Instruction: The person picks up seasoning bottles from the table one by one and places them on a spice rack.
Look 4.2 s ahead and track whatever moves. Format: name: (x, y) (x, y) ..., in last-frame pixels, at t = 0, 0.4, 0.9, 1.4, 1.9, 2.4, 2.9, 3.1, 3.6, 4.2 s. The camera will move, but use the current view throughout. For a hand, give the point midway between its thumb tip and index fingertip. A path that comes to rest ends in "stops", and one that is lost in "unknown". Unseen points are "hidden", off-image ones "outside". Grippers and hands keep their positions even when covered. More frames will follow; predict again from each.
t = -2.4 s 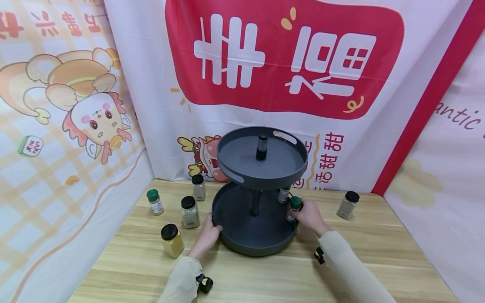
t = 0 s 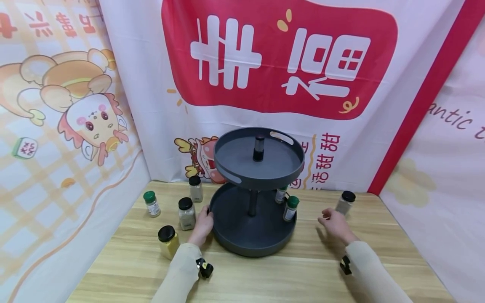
left hand: (208, 208) (209, 210) (209, 214) (210, 216) (213, 218) (211, 220) (212, 222) (212, 222) (211, 220) (207, 210)
right hand: (316, 216) (324, 217) (333, 221) (340, 219) (346, 207) (342, 202) (340, 201) (340, 201) (339, 202) (335, 203)

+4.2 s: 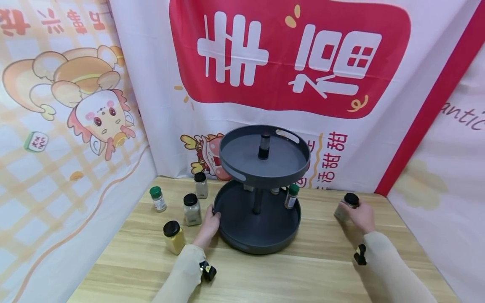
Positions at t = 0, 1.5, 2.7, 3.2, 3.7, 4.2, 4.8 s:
black-lidded jar of gray-brown seasoning: (346, 207) (327, 209) (318, 203) (311, 202) (305, 202) (301, 203) (298, 205)
left hand: (211, 207) (212, 206) (214, 211) (215, 213) (216, 215) stops
right hand: (341, 203) (322, 206) (312, 201) (305, 198) (299, 198) (295, 200) (291, 201)

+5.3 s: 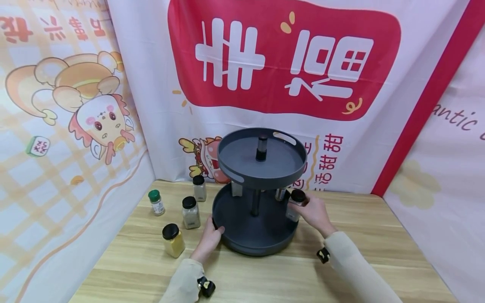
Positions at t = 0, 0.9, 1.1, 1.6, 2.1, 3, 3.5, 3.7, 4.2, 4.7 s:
left hand: (216, 219) (215, 220) (215, 220) (215, 221) (215, 221) (215, 221) (214, 221) (213, 223) (206, 237) (200, 247)
right hand: (288, 202) (285, 204) (284, 206) (284, 208) (284, 209) (285, 202) (289, 195) (292, 190) (298, 182) (309, 162)

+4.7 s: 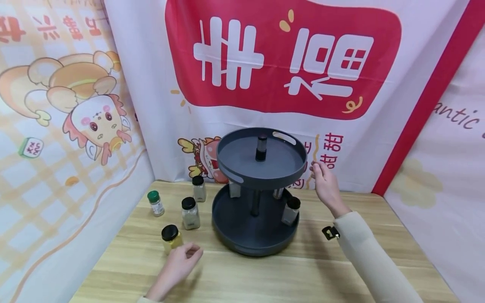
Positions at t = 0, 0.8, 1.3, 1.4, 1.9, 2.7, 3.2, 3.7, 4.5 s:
black-lidded jar of yellow powder: (172, 238) (172, 238) (172, 238) (172, 238) (172, 242) (174, 240) (175, 227) (172, 200) (186, 162)
left hand: (200, 249) (175, 257) (157, 247) (157, 244) (169, 238) (173, 237) (175, 223) (173, 196) (187, 157)
right hand: (309, 162) (300, 148) stops

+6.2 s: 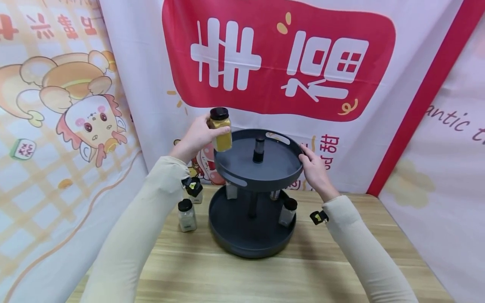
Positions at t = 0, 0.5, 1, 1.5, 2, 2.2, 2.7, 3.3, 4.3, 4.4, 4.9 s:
black-lidded jar of yellow powder: (221, 129) (226, 131) (227, 133) (228, 137) (227, 138) (226, 139) (227, 138) (227, 139) (230, 136) stops
left hand: (222, 124) (227, 125) (228, 128) (228, 131) (228, 133) (228, 134) (228, 133) (218, 134) (195, 165) (195, 171) (188, 196)

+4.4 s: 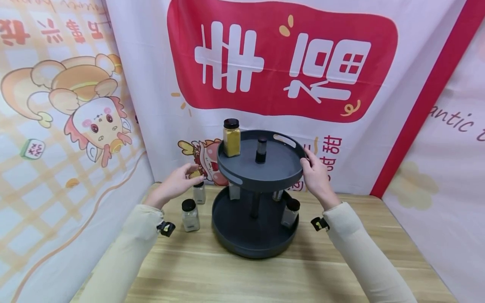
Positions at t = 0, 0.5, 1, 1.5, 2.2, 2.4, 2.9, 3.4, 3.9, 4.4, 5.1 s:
black-lidded jar of off-white seasoning: (190, 215) (190, 215) (190, 216) (190, 216) (190, 216) (190, 216) (191, 215) (191, 217) (190, 213) (187, 204) (192, 184)
left hand: (198, 171) (192, 196) (187, 206) (189, 208) (190, 212) (190, 211) (191, 211) (192, 213) (191, 208) (188, 198) (195, 178)

